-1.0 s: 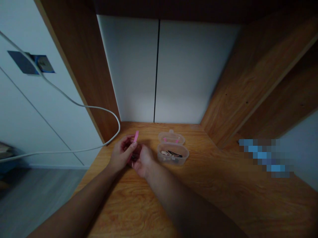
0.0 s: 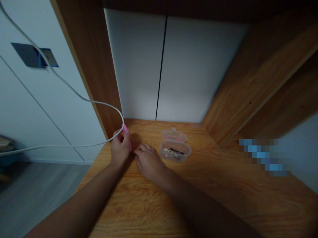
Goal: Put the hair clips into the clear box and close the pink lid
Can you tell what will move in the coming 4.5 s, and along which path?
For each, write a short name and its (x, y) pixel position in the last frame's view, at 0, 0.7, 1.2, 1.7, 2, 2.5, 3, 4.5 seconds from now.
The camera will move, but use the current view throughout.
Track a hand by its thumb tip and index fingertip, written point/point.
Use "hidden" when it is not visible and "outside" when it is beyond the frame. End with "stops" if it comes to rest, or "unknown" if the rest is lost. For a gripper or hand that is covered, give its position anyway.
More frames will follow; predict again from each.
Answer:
pink oval lid: (127, 137) (133, 139) (136, 138) (134, 141) stops
clear plastic box: (175, 149) (175, 149) (175, 148) (174, 150) (172, 155) (173, 160) (173, 162) (171, 149)
left hand: (129, 131)/(127, 130) (139, 141)/(132, 133) (143, 142)/(142, 135) (164, 158)/(166, 150) (163, 162)/(161, 152) (164, 172)/(166, 150) (163, 168)/(168, 152) (161, 156)/(161, 147)
right hand: (136, 157)/(131, 158) (161, 193)/(152, 180) (185, 149)/(182, 138) (186, 154)/(184, 140) (186, 162)/(184, 149) (190, 169)/(185, 162) (188, 173)/(183, 168) (181, 159)/(178, 145)

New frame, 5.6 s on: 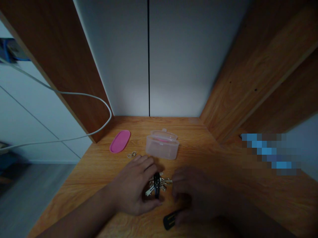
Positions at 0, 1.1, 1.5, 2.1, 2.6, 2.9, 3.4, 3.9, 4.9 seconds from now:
black snap hair clip: hidden (165, 180) (172, 155) (160, 167) (170, 136) (161, 145) (159, 148) stops
black snap hair clip: (157, 185) (155, 174) (152, 162) (159, 166) (169, 135) (160, 145) (158, 147) stops
straight metal hair clip: (150, 190) (150, 190) (150, 190) (150, 190) (150, 190) (150, 190) (150, 190) (148, 194) (144, 202)
left hand: (161, 202)/(165, 174) (160, 183)/(158, 168) (156, 162)/(156, 162) (157, 163)/(162, 171) (147, 155)/(150, 151) (136, 145)/(137, 141) (136, 149)/(140, 148) (147, 184)/(144, 184) (145, 154)/(147, 149)

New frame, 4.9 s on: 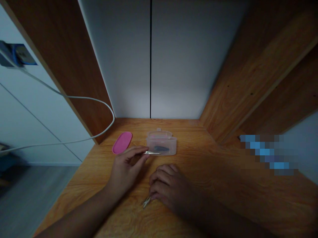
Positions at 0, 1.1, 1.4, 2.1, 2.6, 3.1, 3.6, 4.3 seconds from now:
straight metal hair clip: (152, 153) (152, 159) (147, 152) (156, 161) (166, 148) (159, 146) hidden hidden
straight metal hair clip: (147, 202) (172, 156) (171, 156) (165, 160) (167, 147) (160, 144) hidden hidden
left hand: (148, 155)/(149, 150) (155, 160)/(155, 153) (149, 154)/(152, 156) (158, 162)/(159, 166) (154, 159)/(153, 156) (150, 157)/(150, 143) (151, 159)/(151, 151) (162, 186)/(158, 179)
right hand: (150, 197)/(151, 193) (167, 163)/(166, 162) (167, 161)/(164, 161) (163, 167)/(162, 168) (166, 153)/(168, 156) (167, 145)/(164, 149) (169, 159)/(163, 155) (173, 184)/(174, 181)

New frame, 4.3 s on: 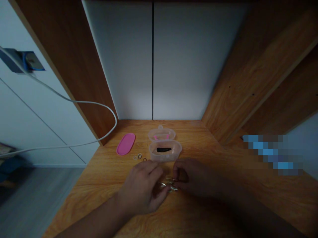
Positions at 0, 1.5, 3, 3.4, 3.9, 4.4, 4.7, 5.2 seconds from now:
pink oval lid: (126, 144) (126, 144) (126, 144) (126, 144) (126, 144) (126, 142) (129, 135) (155, 143)
metal bow hair clip: (168, 186) (158, 168) (159, 165) (169, 175) (169, 142) (159, 152) (159, 152) hidden
metal bow hair clip: (171, 179) (176, 162) (175, 168) (174, 172) (171, 141) (161, 152) (161, 152) hidden
left hand: (166, 186)/(162, 179) (162, 166)/(156, 171) (167, 179)/(158, 172) (173, 189)/(164, 184) (134, 143)/(136, 142) (133, 145)/(124, 137) (131, 142)/(125, 128) (137, 149)/(132, 131)
right hand: (177, 184)/(178, 181) (173, 167)/(173, 166) (169, 175)/(168, 175) (168, 183)/(170, 179) (169, 147)/(170, 146) (158, 139)/(164, 143) (152, 141)/(145, 133) (156, 153)/(149, 134)

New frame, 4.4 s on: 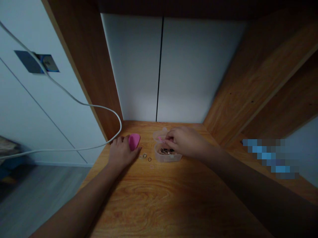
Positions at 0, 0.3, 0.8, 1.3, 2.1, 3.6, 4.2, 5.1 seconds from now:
pink oval lid: (133, 141) (136, 135) (162, 143) (169, 148) (166, 149) (174, 144) stops
clear plastic box: (167, 150) (167, 150) (167, 150) (167, 150) (166, 151) (174, 144) stops
small black hair tie: (150, 159) (150, 159) (150, 159) (150, 159) hidden (153, 161) (163, 164) (169, 159)
small black hair tie: (145, 156) (145, 156) (145, 156) (145, 156) hidden (145, 157) (149, 160) (164, 160)
left hand: (138, 145)/(130, 137) (138, 142)/(133, 129) (146, 148)/(142, 131) (143, 146)/(147, 145) (157, 156)/(159, 143) (143, 156)/(146, 158) (149, 160)/(153, 161) (164, 160)/(161, 158)
right hand: (164, 140)/(169, 144) (159, 141)/(153, 133) (163, 153)/(156, 134) (171, 156)/(161, 138) (166, 162)/(160, 140) (156, 160)/(154, 162) (165, 164)/(164, 165) (169, 157)/(168, 159)

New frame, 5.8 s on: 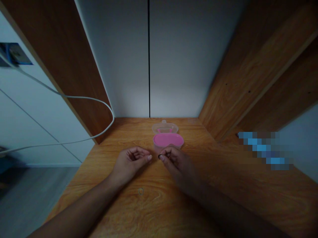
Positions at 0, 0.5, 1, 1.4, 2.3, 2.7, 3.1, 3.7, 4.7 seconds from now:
small black hair tie: (160, 157) (160, 139) stops
small black hair tie: (160, 157) (159, 139) stops
small pale hair tie: hidden hidden hidden (140, 155) (160, 167) (162, 167) (154, 157) (162, 167) (166, 138)
small pale hair tie: hidden hidden hidden hidden (161, 167) (163, 167) (174, 155) (164, 167) (166, 138)
left hand: (152, 157)/(148, 156) (131, 142)/(131, 144) (136, 152)/(136, 151) (140, 153)/(140, 156) (161, 170)/(159, 167) (161, 171)/(159, 169) (155, 161)/(150, 159) (162, 170)/(159, 169) (132, 149)/(136, 146)
right hand: (162, 154)/(161, 157) (161, 136)/(161, 140) (152, 141)/(150, 144) (147, 161)/(144, 157) (164, 169)/(162, 168) (167, 168)/(164, 168) (175, 159)/(175, 158) (168, 170)/(165, 168) (170, 135)/(164, 137)

